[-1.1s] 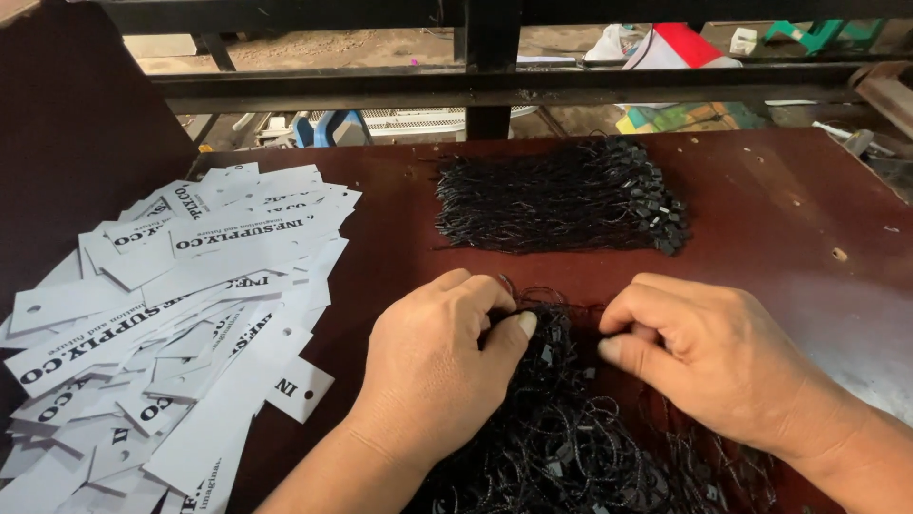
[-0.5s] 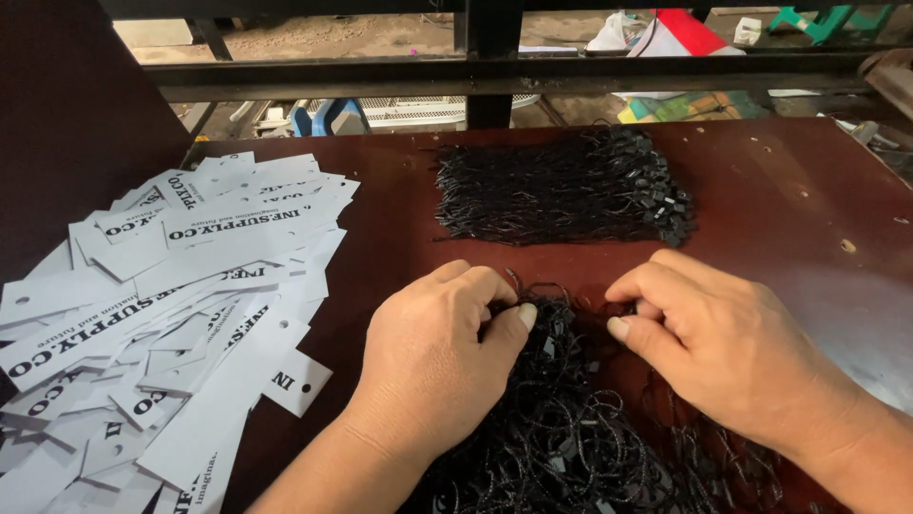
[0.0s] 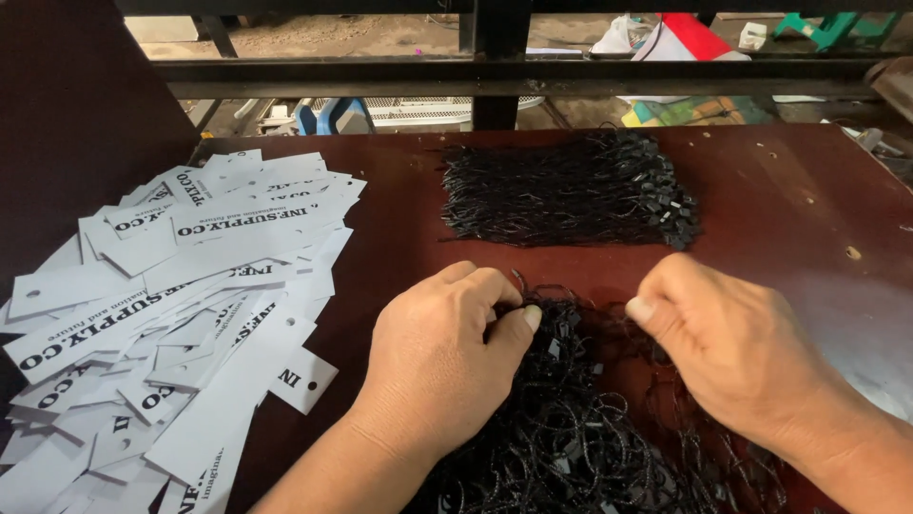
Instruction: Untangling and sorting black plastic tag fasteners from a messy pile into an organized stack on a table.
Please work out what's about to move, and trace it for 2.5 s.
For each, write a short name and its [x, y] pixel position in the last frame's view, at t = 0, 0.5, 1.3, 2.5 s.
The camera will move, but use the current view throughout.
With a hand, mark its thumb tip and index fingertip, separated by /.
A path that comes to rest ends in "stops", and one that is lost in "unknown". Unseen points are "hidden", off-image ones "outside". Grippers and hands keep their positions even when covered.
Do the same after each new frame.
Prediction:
black string tag fastener: [606, 311] [614, 301] [609, 244] [563, 221]
left hand: [531, 313]/[513, 325] [554, 291]/[520, 273] [514, 271]/[502, 283] [446, 193]/[451, 193]
right hand: [642, 301]/[658, 315] [659, 294]/[646, 278] [725, 230]/[723, 227] [686, 212]/[670, 202]

